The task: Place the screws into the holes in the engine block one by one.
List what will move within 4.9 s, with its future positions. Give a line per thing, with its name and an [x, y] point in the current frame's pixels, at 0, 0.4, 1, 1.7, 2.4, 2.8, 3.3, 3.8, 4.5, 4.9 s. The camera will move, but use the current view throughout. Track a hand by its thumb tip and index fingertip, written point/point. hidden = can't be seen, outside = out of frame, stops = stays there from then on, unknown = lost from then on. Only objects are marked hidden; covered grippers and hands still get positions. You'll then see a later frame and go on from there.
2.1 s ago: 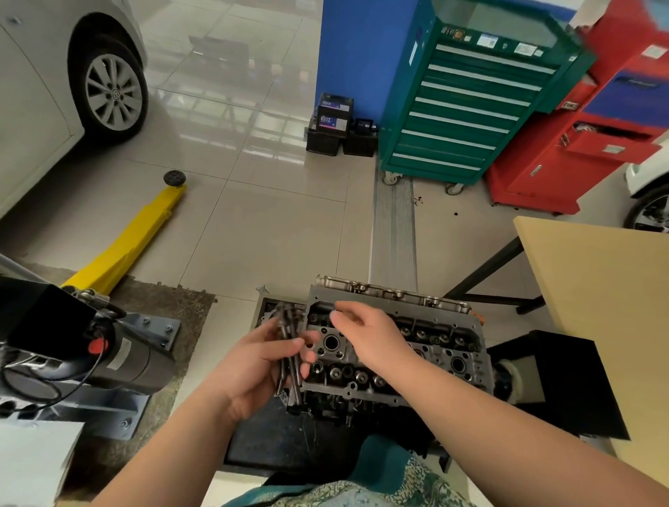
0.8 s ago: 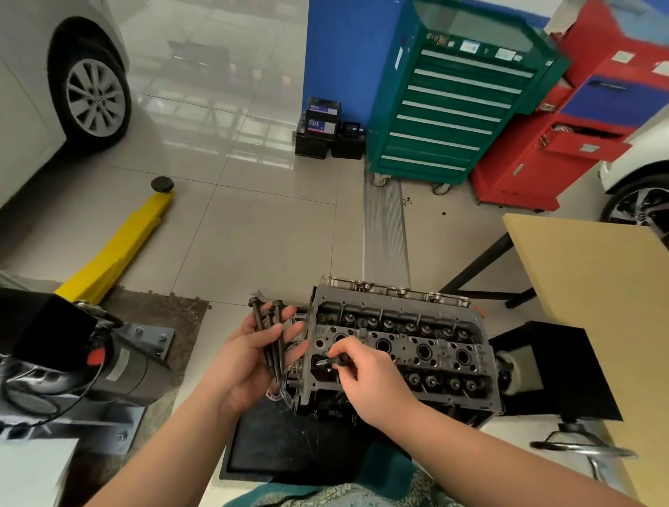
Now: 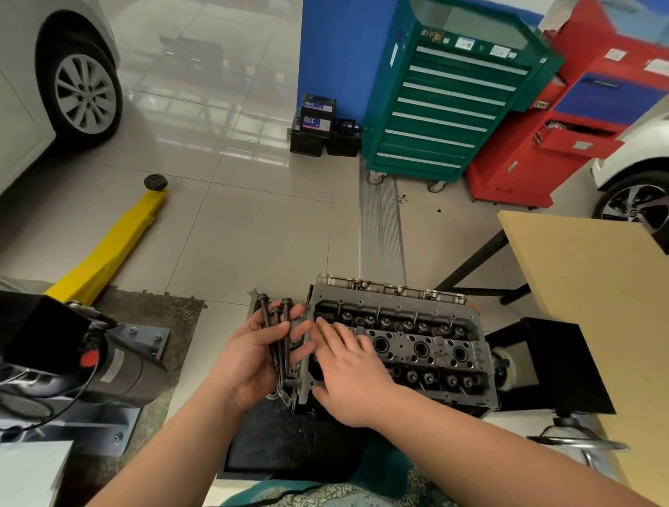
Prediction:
bunch of long dark bolts: [277, 340] [285, 339] [267, 318] [300, 336] [357, 378] hidden hidden hidden hidden hidden
long dark bolt: hidden hidden [385, 348] [365, 370] hidden hidden hidden hidden hidden hidden
long dark bolt: hidden hidden hidden hidden hidden [425, 361] [412, 371] hidden hidden hidden
long dark bolt: hidden hidden hidden hidden hidden [344, 341] [356, 351] [367, 345] [482, 390] [445, 370]
left hand: [290, 328]/[290, 303] [303, 341]/[309, 320] [275, 299]/[279, 284] [311, 319]/[319, 301] [371, 386]/[389, 369] [352, 345]/[359, 331] [351, 336]/[353, 326] [371, 343]/[375, 327] [416, 385]/[407, 326] [422, 365]/[404, 322]
right hand: [314, 383]/[313, 324] [314, 318]/[313, 304] [380, 349]/[376, 338] [367, 372]/[364, 361] [371, 364]/[364, 354] [448, 356]/[444, 338] [425, 373]/[419, 354] [383, 399]/[393, 354] [475, 387]/[472, 381] [458, 380]/[459, 368]

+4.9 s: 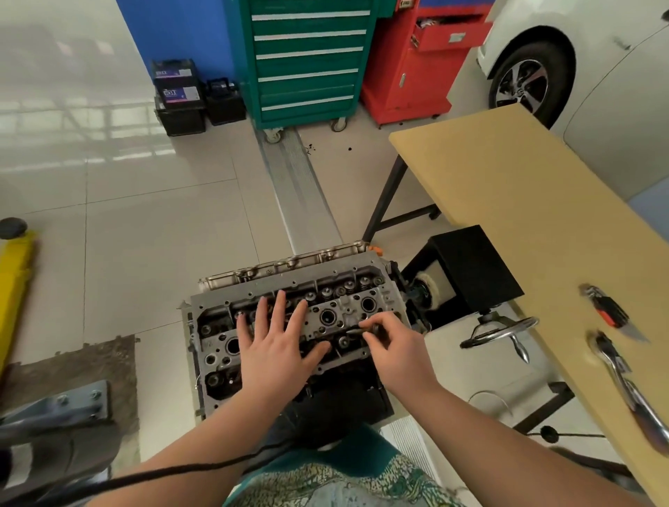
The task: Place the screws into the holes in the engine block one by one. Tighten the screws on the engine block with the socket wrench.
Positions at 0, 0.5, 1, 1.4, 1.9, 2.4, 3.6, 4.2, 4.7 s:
socket wrench extension with bit: [627, 376] [627, 376] [627, 376] [627, 376] [627, 376] [628, 377] [583, 284] [339, 321] [227, 347]
left hand: [327, 336]/[302, 297] [319, 331]/[302, 297] [320, 331]/[302, 298] [466, 316]/[461, 299] [611, 354]/[617, 359] [635, 363]/[635, 367] [579, 283]/[577, 282] [330, 323]/[326, 305] [206, 352]/[216, 328]
right hand: [366, 335]/[363, 324] [366, 335]/[357, 322] [350, 361]/[359, 312] [466, 361]/[459, 348] [649, 399]/[654, 398] [633, 396]/[638, 401] [617, 293]/[591, 298] [374, 343]/[378, 334] [264, 377]/[272, 366]

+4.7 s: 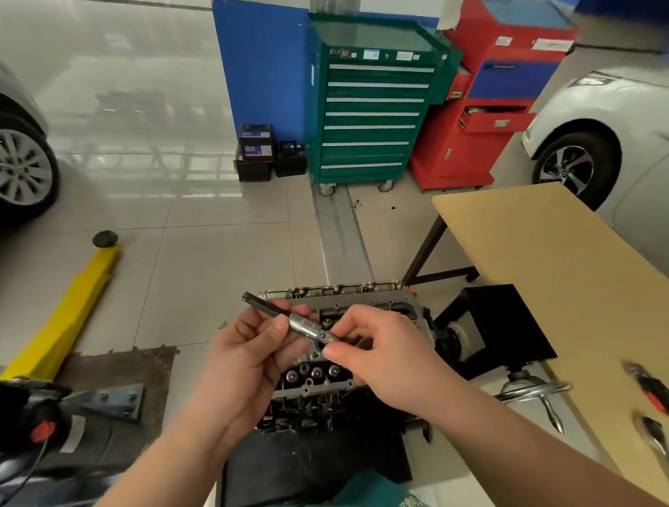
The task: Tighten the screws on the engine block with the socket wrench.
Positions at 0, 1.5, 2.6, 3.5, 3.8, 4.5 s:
socket wrench extension with bit: [298, 323] [398, 269] [447, 284] [439, 284] [444, 274] [447, 271]
left hand: [285, 322]/[293, 307] [387, 260]/[388, 265] [364, 333]/[352, 308] [405, 310]/[406, 287] [437, 290]/[441, 288] [457, 291]/[453, 282]
right hand: [323, 347]/[330, 341] [422, 298]/[408, 259] [452, 272]/[455, 265] [430, 274]/[443, 274] [443, 273]/[438, 251] [444, 264]/[453, 264]

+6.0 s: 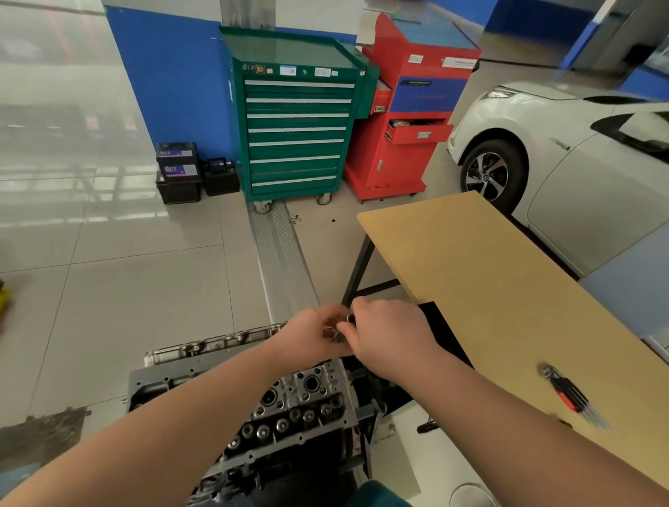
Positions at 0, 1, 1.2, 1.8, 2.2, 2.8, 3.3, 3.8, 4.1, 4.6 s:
left hand: [350, 345]/[357, 330] [343, 336]/[342, 341] [352, 345]/[351, 325] [343, 336]/[346, 335] [344, 337]/[344, 337] [352, 342]/[349, 335] [349, 337]/[345, 335] [342, 337]/[343, 334] [345, 338]/[343, 341] [339, 339]/[338, 347]
right hand: [339, 320]/[358, 319] [332, 330]/[347, 313] [335, 320]/[358, 318] [334, 333]/[342, 315] [328, 329]/[341, 313] [330, 319]/[353, 319] [325, 321]/[354, 316] [335, 334]/[337, 317] [326, 325]/[353, 322] [330, 332]/[350, 320]

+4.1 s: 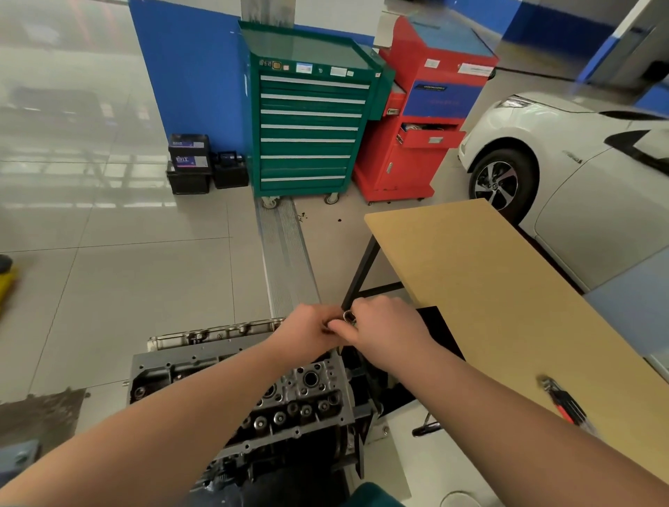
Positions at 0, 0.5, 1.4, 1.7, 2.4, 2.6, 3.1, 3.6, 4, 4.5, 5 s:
socket wrench extension with bit: [346, 319] [347, 321] [336, 329] [332, 327] [343, 330] [342, 327] [337, 327] [337, 331] [333, 331] [328, 329] [339, 329]
left hand: [347, 336]/[345, 338] [341, 336]/[340, 343] [337, 340]/[336, 347] [334, 340]/[343, 349] [337, 343]/[340, 342] [343, 342]/[351, 344] [338, 339]/[336, 346] [338, 342]/[352, 350] [344, 343]/[352, 343] [339, 344]/[344, 332] [340, 343]/[337, 344]
right hand: [330, 321]/[356, 320] [333, 328]/[354, 318] [333, 333]/[343, 321] [336, 313]/[348, 312] [341, 328]/[350, 320] [332, 313]/[362, 321] [328, 313]/[357, 316] [333, 319]/[360, 326] [328, 316]/[352, 318] [329, 320]/[344, 316] [339, 328]/[348, 324]

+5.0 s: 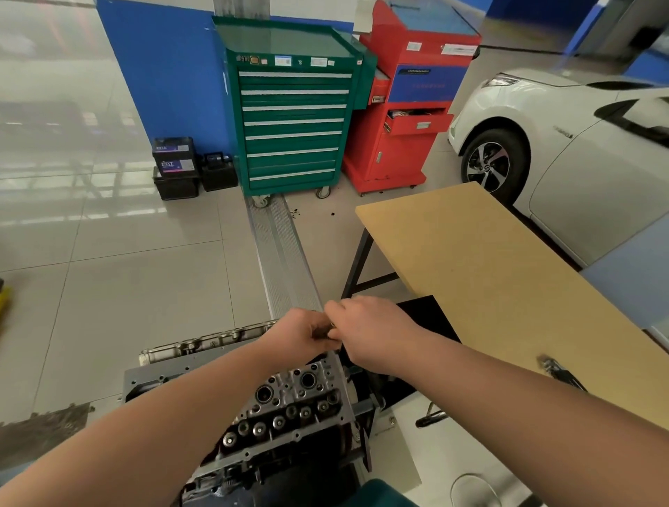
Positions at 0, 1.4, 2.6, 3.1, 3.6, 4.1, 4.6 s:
socket wrench extension with bit: [330, 329] [327, 324] [324, 333] [326, 322] [323, 319] [300, 310] [292, 322]
left hand: [334, 342]/[330, 344] [337, 332]/[348, 325] [329, 346]/[342, 342] [331, 347]/[342, 344] [318, 338]/[345, 337] [290, 342]/[293, 331] [288, 350]/[291, 341]
right hand: [330, 329]/[338, 324] [330, 326]/[329, 310] [329, 327]/[320, 317] [320, 318]/[326, 311] [312, 313]/[325, 308] [289, 301]/[297, 293] [276, 316]/[284, 303]

